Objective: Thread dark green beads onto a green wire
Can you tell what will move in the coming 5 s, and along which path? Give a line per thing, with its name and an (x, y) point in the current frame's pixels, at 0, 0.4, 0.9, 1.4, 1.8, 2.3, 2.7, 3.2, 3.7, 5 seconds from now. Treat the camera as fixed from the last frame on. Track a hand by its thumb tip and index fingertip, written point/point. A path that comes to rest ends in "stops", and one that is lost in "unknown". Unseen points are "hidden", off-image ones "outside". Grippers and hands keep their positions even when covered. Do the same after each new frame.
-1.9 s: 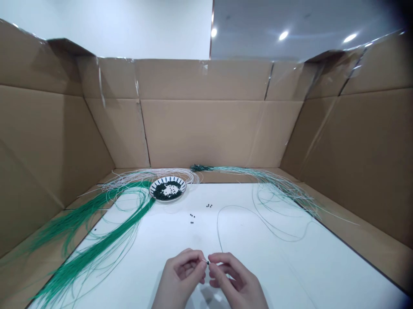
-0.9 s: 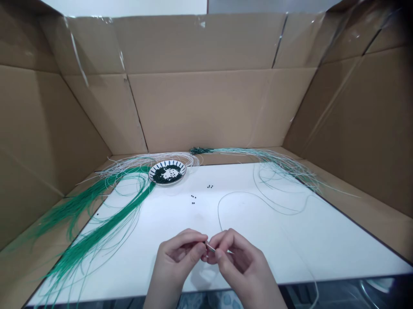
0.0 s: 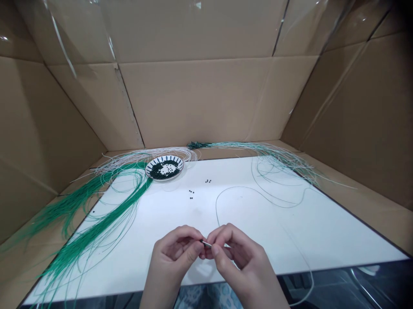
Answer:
dark green bead: (201, 241) (202, 242) (203, 243) (206, 246) (207, 247) (207, 246) (208, 248) (208, 249) (208, 239) (199, 242)
left hand: (208, 240)/(202, 240) (209, 240)/(204, 241) (210, 242)/(204, 242) (212, 246)/(209, 249) (214, 247)/(209, 251) (213, 246)/(209, 251) (215, 247)/(211, 254) (215, 246)/(209, 255) (211, 239)/(212, 240) (204, 234)/(197, 225)
right hand: (206, 244)/(216, 255) (207, 248)/(216, 258) (209, 250)/(217, 258) (210, 248)/(215, 257) (209, 247)/(216, 255) (209, 251)/(217, 260) (208, 250)/(217, 258) (206, 252)/(218, 258) (208, 234)/(209, 249) (207, 244)/(211, 260)

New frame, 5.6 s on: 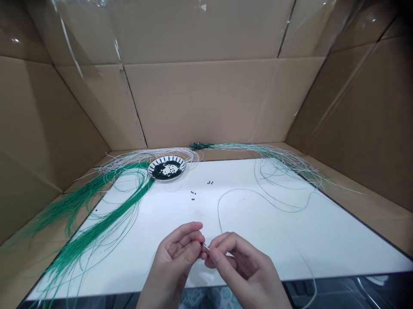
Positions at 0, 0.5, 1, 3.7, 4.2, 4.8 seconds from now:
thin pale green beading wire: (219, 223) (220, 224) (219, 224) hidden (242, 210) (243, 215)
pair of dark green beads: (193, 199) (193, 199) (193, 199) (193, 199) (194, 199) (205, 213)
left hand: (207, 240)/(201, 225) (207, 237)/(204, 228) (210, 241)/(207, 228) (205, 230)/(206, 236) (193, 198)/(194, 200) (202, 210)/(208, 214)

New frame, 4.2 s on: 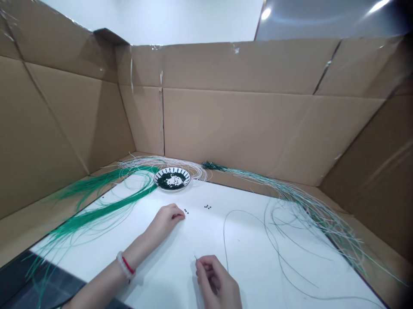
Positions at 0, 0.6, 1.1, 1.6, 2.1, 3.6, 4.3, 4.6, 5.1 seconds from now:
thin pale green beading wire: (225, 251) (224, 256) (220, 244) (196, 243) (184, 251) (179, 248) (178, 251) stops
pair of dark green beads: (184, 217) (187, 236) (191, 240) (164, 245) (142, 263) (149, 261) (143, 266) (145, 262) (147, 257)
left hand: (184, 216)/(184, 219) (186, 232)/(191, 239) (190, 242)/(191, 248) (173, 254)/(170, 265) (160, 271)/(160, 278) (169, 274)/(170, 266) (164, 274)/(161, 285) (165, 271)/(159, 286) (163, 261)/(164, 260)
right hand: (195, 260)/(194, 271) (198, 259)/(195, 270) (200, 255)/(195, 267) (174, 268)/(171, 287) (163, 287)/outside (166, 270)/(161, 290) (157, 275)/(157, 294) (159, 277)/(165, 289) (166, 268)/(166, 292)

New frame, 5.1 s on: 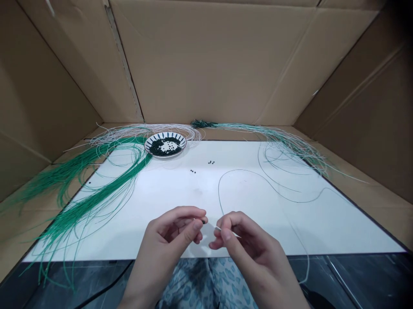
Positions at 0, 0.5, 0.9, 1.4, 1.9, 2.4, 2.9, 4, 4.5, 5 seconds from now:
pair of dark green beads: (204, 221) (205, 226) (205, 230) (209, 234) (209, 234) (209, 234) (209, 234) (211, 239) (213, 243) (213, 248)
left hand: (204, 218)/(204, 217) (207, 222)/(205, 217) (209, 227)/(211, 224) (205, 231)/(224, 230) (202, 234)/(223, 231) (204, 233)/(218, 229) (215, 234)/(211, 226) (213, 236)/(213, 230) (214, 240)/(218, 233) (211, 245)/(219, 244)
right hand: (217, 223)/(222, 241) (209, 236)/(220, 247) (209, 239)/(221, 251) (214, 249)/(227, 256) (215, 254)/(226, 256) (214, 254)/(227, 256) (213, 253)/(225, 255) (210, 249)/(223, 254) (210, 254)/(223, 254) (205, 255)/(215, 255)

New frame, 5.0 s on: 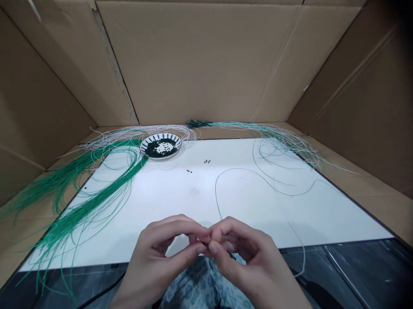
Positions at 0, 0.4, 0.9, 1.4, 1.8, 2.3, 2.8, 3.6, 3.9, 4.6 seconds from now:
thin pale green beading wire: (218, 207) (216, 206) (215, 200) (218, 199) (218, 205) (221, 207) (226, 196) (215, 203) stops
pair of dark green beads: (207, 245) (208, 235) (204, 230) hidden hidden hidden hidden hidden hidden hidden
three dark green beads: (189, 171) (189, 171) (189, 171) (189, 171) (190, 171) (192, 172) (219, 213) (203, 227) (204, 230) (207, 233)
left hand: (206, 242)/(213, 240) (204, 235)/(215, 231) (202, 225)/(203, 237) (202, 218)/(203, 215) (192, 171)/(192, 169) (195, 169)/(193, 171) (213, 212)/(211, 211) (205, 226)/(205, 224) (207, 227)/(206, 225) (214, 230)/(210, 230)
right hand: (199, 252)/(210, 251) (204, 237)/(211, 243) (200, 230)/(203, 230) (213, 214)/(213, 220) (235, 200)/(233, 206) (236, 200)/(232, 207) (220, 219)/(226, 228) (208, 234)/(218, 246) (211, 239)/(218, 249) (212, 242)/(221, 251)

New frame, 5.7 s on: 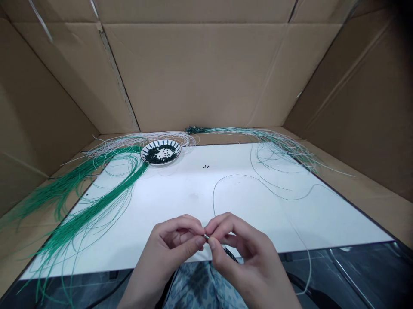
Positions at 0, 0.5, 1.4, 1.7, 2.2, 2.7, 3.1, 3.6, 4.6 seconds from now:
thin pale green beading wire: (214, 208) (214, 209) (213, 209) (210, 208) (210, 207) (212, 207) (209, 202) (213, 205) (273, 210)
left hand: (212, 236)/(204, 235) (212, 244)/(204, 240) (214, 243)/(208, 243) (211, 236)/(211, 239) (210, 231)/(207, 234) (210, 229)/(206, 232) (203, 224)/(200, 230) (211, 234)/(207, 239) unknown
right hand: (207, 242)/(213, 250) (206, 245)/(212, 252) (205, 238)/(207, 253) (204, 233)/(206, 249) (206, 230)/(207, 241) (206, 229)/(205, 242) (201, 227)/(202, 238) (207, 234)/(208, 242) (272, 236)/(269, 237)

